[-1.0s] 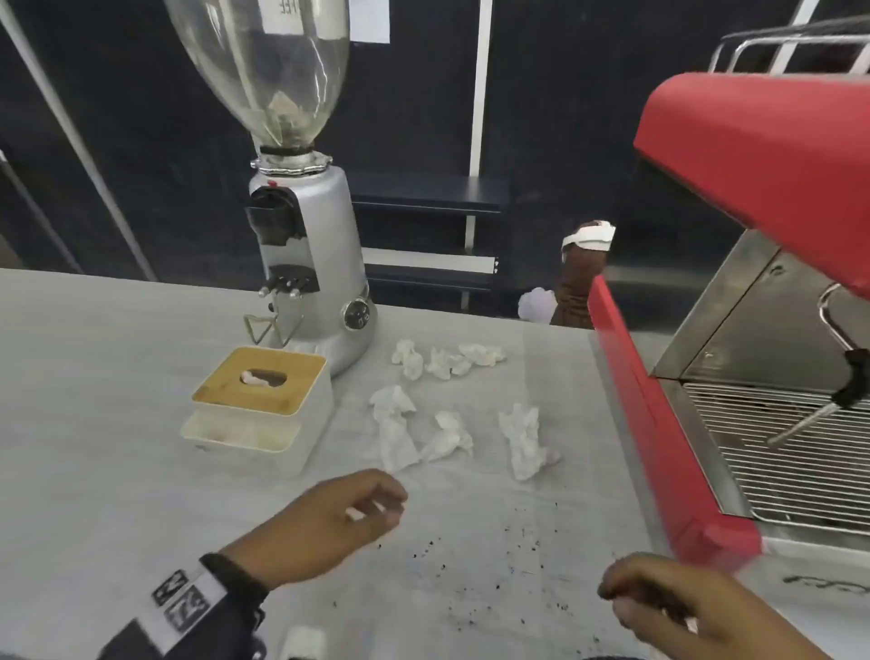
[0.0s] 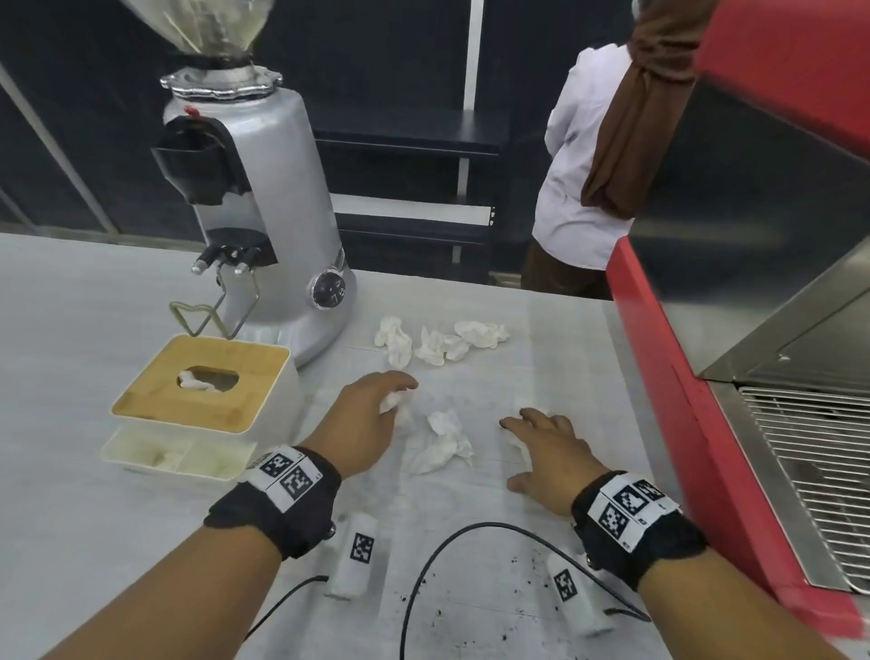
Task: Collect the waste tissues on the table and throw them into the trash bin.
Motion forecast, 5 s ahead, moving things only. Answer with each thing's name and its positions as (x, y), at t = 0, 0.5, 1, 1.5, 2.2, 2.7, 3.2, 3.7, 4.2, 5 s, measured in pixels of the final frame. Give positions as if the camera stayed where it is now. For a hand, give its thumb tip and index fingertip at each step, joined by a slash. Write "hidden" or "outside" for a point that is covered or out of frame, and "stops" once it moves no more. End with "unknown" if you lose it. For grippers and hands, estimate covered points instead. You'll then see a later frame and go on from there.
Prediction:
crumpled white tissue: (440, 442) (451, 436) (379, 358) hidden hidden hidden hidden hidden hidden hidden
large crumpled white tissue: (525, 440) (516, 423) (510, 383) hidden hidden hidden hidden hidden hidden hidden
small crumpled white tissue: (394, 340) (394, 340) (394, 340) (402, 345) (422, 324) hidden hidden hidden hidden hidden
small crumpled white tissue: (439, 347) (439, 347) (439, 347) (439, 347) (439, 347) (458, 355) (510, 439) outside hidden hidden
small crumpled white tissue: (480, 333) (480, 333) (480, 333) (478, 331) (498, 353) (540, 353) (651, 506) outside hidden hidden
left hand: (390, 405)/(415, 390) (456, 449)/(460, 444) (378, 368)/(401, 354) (418, 368)/(413, 335) (456, 325)/(430, 326) (444, 363)/(436, 360) (523, 474)/(525, 443) outside unknown
right hand: (508, 480)/(501, 417) (527, 414)/(511, 424) (495, 373)/(492, 374) (482, 343)/(482, 310) (497, 314)/(516, 357) (518, 348)/(520, 344) (595, 474)/(611, 508) outside unknown

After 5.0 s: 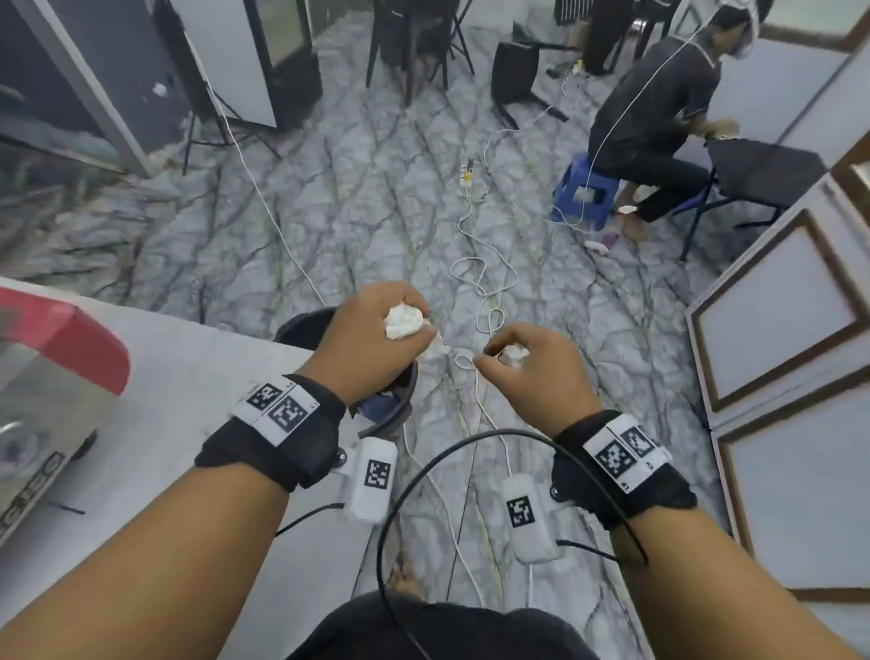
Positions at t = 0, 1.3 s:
small crumpled white tissue: (404, 321) (342, 321)
small crumpled white tissue: (513, 355) (379, 302)
left hand: (430, 330)/(427, 321) (345, 322)/(342, 327)
right hand: (479, 357)/(486, 360) (363, 301)/(371, 312)

